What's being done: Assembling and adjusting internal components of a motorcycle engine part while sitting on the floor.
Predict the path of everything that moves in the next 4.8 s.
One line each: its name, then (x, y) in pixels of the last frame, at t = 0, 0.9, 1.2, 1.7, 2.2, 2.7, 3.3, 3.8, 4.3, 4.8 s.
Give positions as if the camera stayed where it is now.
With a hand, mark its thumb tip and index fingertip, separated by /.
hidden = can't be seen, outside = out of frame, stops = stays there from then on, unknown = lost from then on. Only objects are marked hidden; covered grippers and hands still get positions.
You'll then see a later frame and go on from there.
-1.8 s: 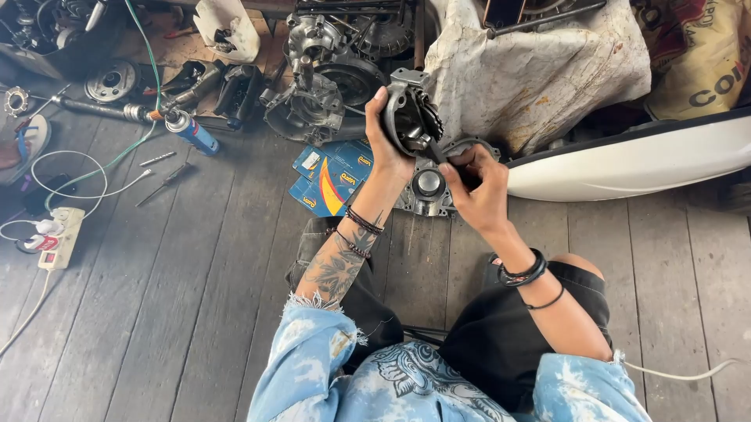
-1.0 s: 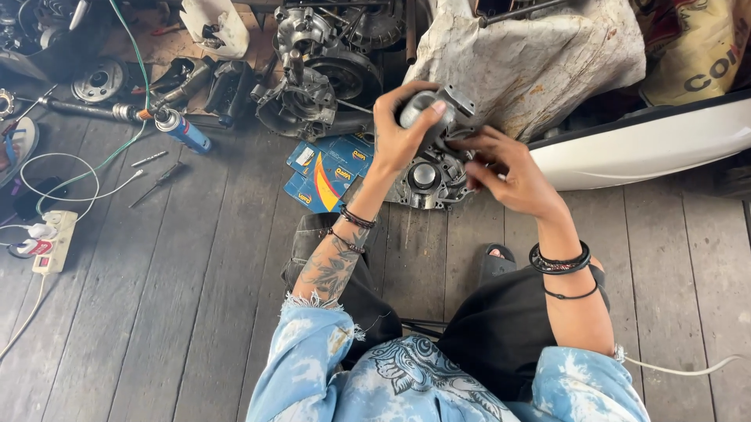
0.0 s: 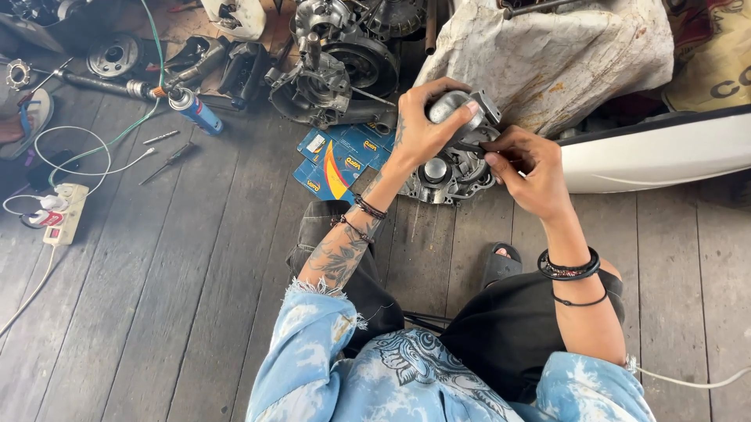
grey metal engine housing with toothed gear: (461, 115) (457, 116) (462, 118) (436, 98) (436, 103) (504, 128) (585, 168) (554, 141) (537, 129) (496, 106)
black-handled wire brush: (493, 151) (492, 182) (490, 186) (514, 163) (487, 137) (535, 160) (621, 218) (585, 182) (580, 164) (549, 142)
left hand: (475, 104)/(470, 96) (471, 109)/(467, 83) (479, 113)/(474, 86) (435, 85)/(436, 73) (434, 74)/(442, 89) (532, 120)/(519, 105) (607, 174)/(604, 154) (582, 138)/(569, 124) (562, 125)/(551, 114) (519, 97)/(510, 87)
right hand: (486, 153)/(489, 157) (485, 164)/(480, 168) (478, 158)/(471, 162) (512, 160)/(499, 157) (487, 144)/(491, 144) (533, 155)/(534, 160) (612, 207)/(611, 213) (583, 176)/(580, 180) (578, 159)/(576, 164) (552, 140)/(547, 144)

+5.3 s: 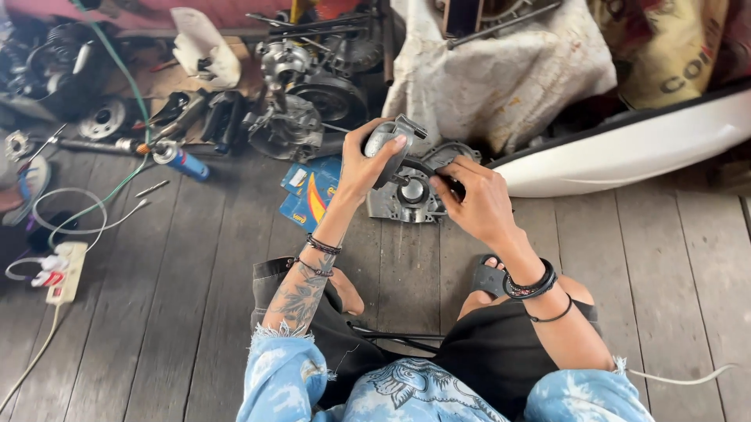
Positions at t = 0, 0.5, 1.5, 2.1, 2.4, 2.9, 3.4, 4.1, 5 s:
grey metal engine housing with toothed gear: (391, 147) (363, 152) (382, 148) (392, 173) (374, 170) (382, 196) (367, 187) (383, 146) (399, 176)
black-handled wire brush: (437, 176) (401, 180) (443, 175) (460, 195) (390, 269) hidden hidden (456, 154) (447, 188)
left hand: (410, 139)/(404, 123) (379, 146)/(368, 130) (399, 138)/(393, 119) (406, 159)/(404, 142) (376, 144)/(383, 142) (378, 174)/(371, 169) (344, 157)/(373, 154) (357, 125)/(390, 124) (388, 146)/(388, 150)
right hand: (434, 175)/(436, 178) (391, 177)/(391, 176) (432, 177)/(431, 175) (446, 196)/(449, 186) (367, 265)/(377, 273) (375, 353)/(385, 362) (391, 258)/(393, 272) (456, 154)/(446, 148) (400, 210)/(439, 187)

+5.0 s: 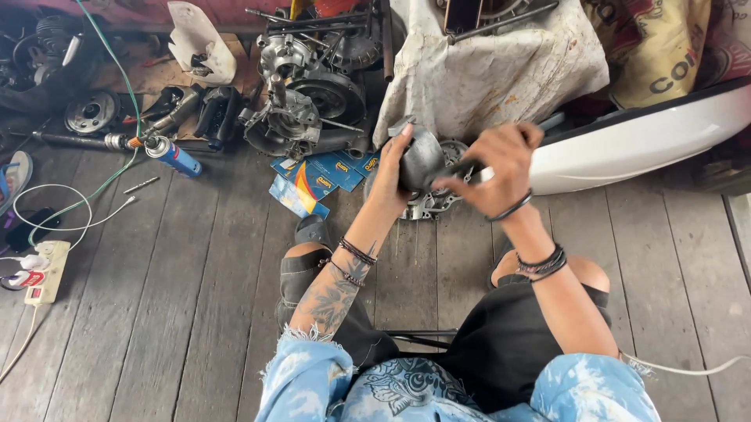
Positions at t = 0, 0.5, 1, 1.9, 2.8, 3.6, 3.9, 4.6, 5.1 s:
grey metal engine housing with toothed gear: (419, 157) (405, 152) (399, 146) (407, 147) (423, 156) (440, 178) (441, 176) (443, 182) (443, 175)
black-handled wire brush: (475, 164) (454, 172) (462, 149) (476, 143) (473, 157) (494, 159) (497, 157) (488, 173) (502, 158)
left hand: (413, 123)/(405, 133) (397, 123)/(389, 128) (385, 115)/(386, 119) (379, 106)/(396, 113) (404, 142)/(434, 133) (433, 148)/(461, 165) stops
right hand: (428, 186)/(464, 166) (407, 200)/(446, 175) (413, 181)/(452, 154) (421, 172)/(457, 148) (414, 198)/(450, 164) (443, 200)/(475, 166) (449, 192)/(485, 161) (426, 215)/(464, 183) (436, 197)/(477, 168)

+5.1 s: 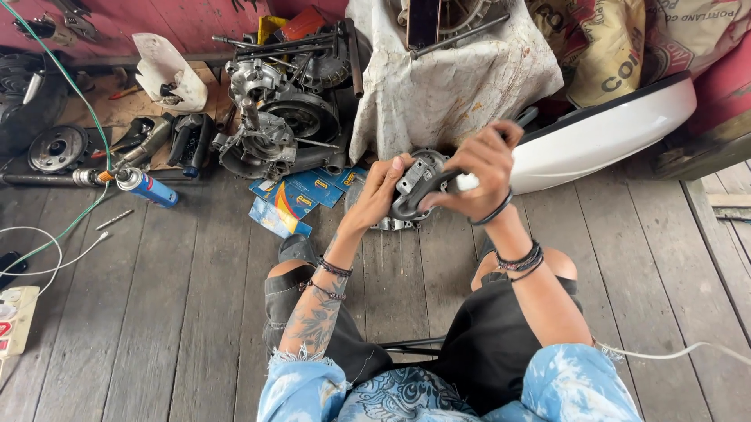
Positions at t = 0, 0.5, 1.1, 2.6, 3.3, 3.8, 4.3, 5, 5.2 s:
black-handled wire brush: (467, 164) (468, 160) (470, 160) (476, 146) (459, 164) (466, 157) (477, 148) (456, 168) (465, 158)
left hand: (402, 155)/(427, 176) (402, 158)/(419, 183) (405, 161)/(424, 181) (406, 160)/(407, 187) stops
right hand: (409, 206)/(445, 176) (423, 198)/(458, 168) (425, 196)/(462, 168) (428, 167)/(462, 155) (415, 206)/(442, 176) (421, 192)/(450, 165) (429, 170)/(466, 158) (413, 203)/(444, 177) (419, 189)/(449, 167)

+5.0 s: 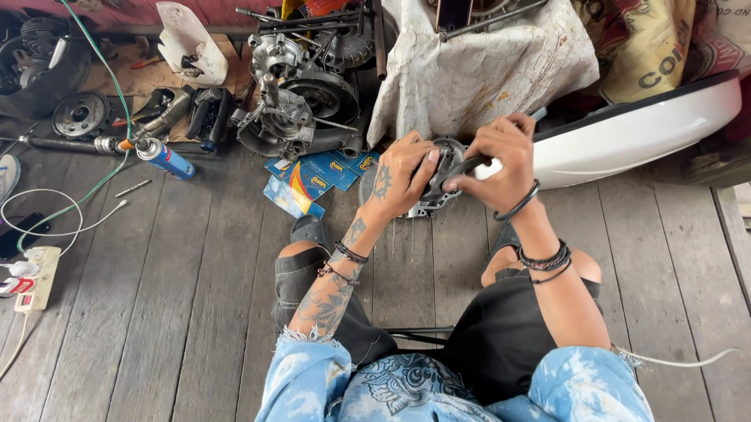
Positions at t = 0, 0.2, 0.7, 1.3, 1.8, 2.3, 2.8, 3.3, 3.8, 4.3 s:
grey metal engine housing with toothed gear: (439, 170) (440, 169) (440, 168) (439, 168) (403, 150) (421, 144) (426, 133) (410, 143) (404, 148) (421, 127)
black-handled wire brush: (483, 158) (494, 149) (507, 135) (505, 139) (473, 150) (449, 142) (473, 135) (441, 139) (435, 160) (450, 152)
left hand: (435, 148)/(426, 176) (436, 147)/(428, 175) (435, 147)/(429, 175) (434, 147)/(425, 177) (385, 112)/(408, 129) (392, 128)/(417, 126) (431, 133)/(409, 124) (402, 116)/(402, 110) (354, 109)/(385, 94) (399, 117)/(395, 102)
right hand: (435, 192)/(469, 167) (443, 178)/(476, 156) (455, 153)/(491, 145) (452, 161)/(485, 148) (445, 170)/(447, 144) (414, 165)/(440, 129) (451, 132)/(446, 137) (415, 153)/(427, 133) (408, 163)/(417, 144) (431, 146)/(429, 132)

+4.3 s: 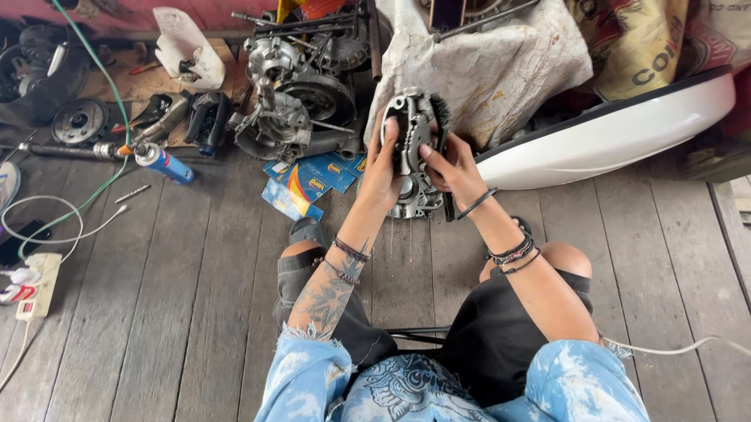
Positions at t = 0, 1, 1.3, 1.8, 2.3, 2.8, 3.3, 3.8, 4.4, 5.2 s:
grey metal engine housing with toothed gear: (414, 131) (387, 148) (392, 143) (385, 143) (388, 139) (381, 141) (381, 139) (377, 142) (381, 135) (370, 141)
black-handled wire brush: (444, 155) (425, 185) (439, 158) (429, 163) (428, 156) (425, 152) (422, 151) (421, 155) (412, 183) (408, 183)
left hand: (392, 122)/(389, 107) (372, 111)/(371, 120) (378, 113)/(372, 117) (370, 117)/(365, 122) (385, 122)/(367, 123) (384, 130)/(375, 129) (387, 133)/(376, 123) (378, 131)/(372, 127) (380, 123)/(374, 127) (369, 127)/(367, 130)
right hand: (425, 149)/(422, 135) (401, 179)/(410, 176) (419, 155)/(431, 159) (414, 156)/(425, 160) (409, 151)/(421, 155) (414, 148)/(424, 156) (411, 148)/(421, 159) (407, 148)/(413, 156) (385, 174)/(399, 178) (394, 181)/(404, 185)

